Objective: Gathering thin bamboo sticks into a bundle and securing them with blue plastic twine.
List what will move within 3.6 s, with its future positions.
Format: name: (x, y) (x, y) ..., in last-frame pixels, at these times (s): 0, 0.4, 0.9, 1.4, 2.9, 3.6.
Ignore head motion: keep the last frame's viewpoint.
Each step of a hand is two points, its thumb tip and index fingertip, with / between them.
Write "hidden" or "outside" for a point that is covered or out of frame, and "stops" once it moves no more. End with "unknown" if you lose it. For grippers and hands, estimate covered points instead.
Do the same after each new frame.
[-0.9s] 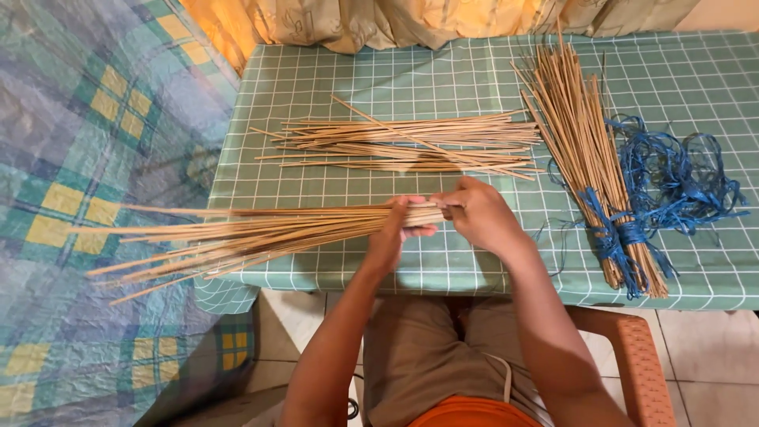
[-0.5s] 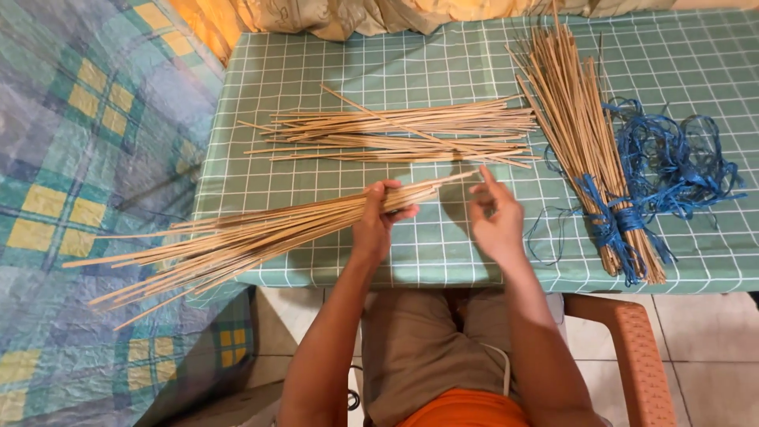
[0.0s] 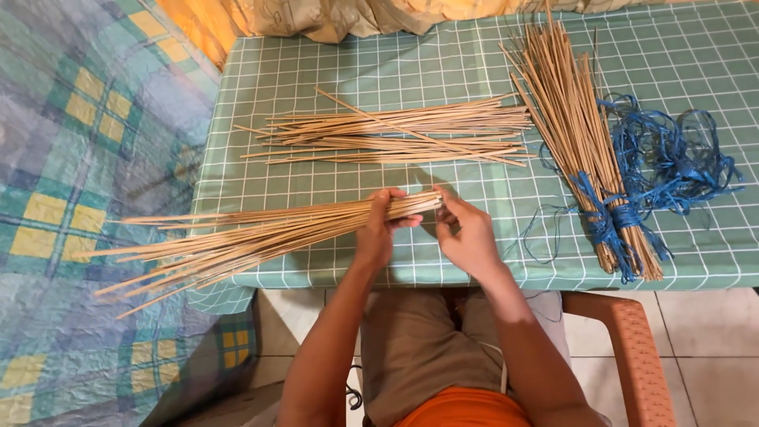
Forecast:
untied bundle of bamboo sticks: (279, 231) (282, 228) (269, 224) (268, 221) (260, 240) (270, 238)
single thin bamboo stick: (416, 135) (416, 135) (416, 135) (415, 121) (339, 210) hidden
right hand: (442, 224)/(435, 190) (439, 211)/(435, 192) (466, 161)/(466, 148) (493, 144)/(486, 141) (452, 215)/(506, 175) (439, 218)/(446, 187)

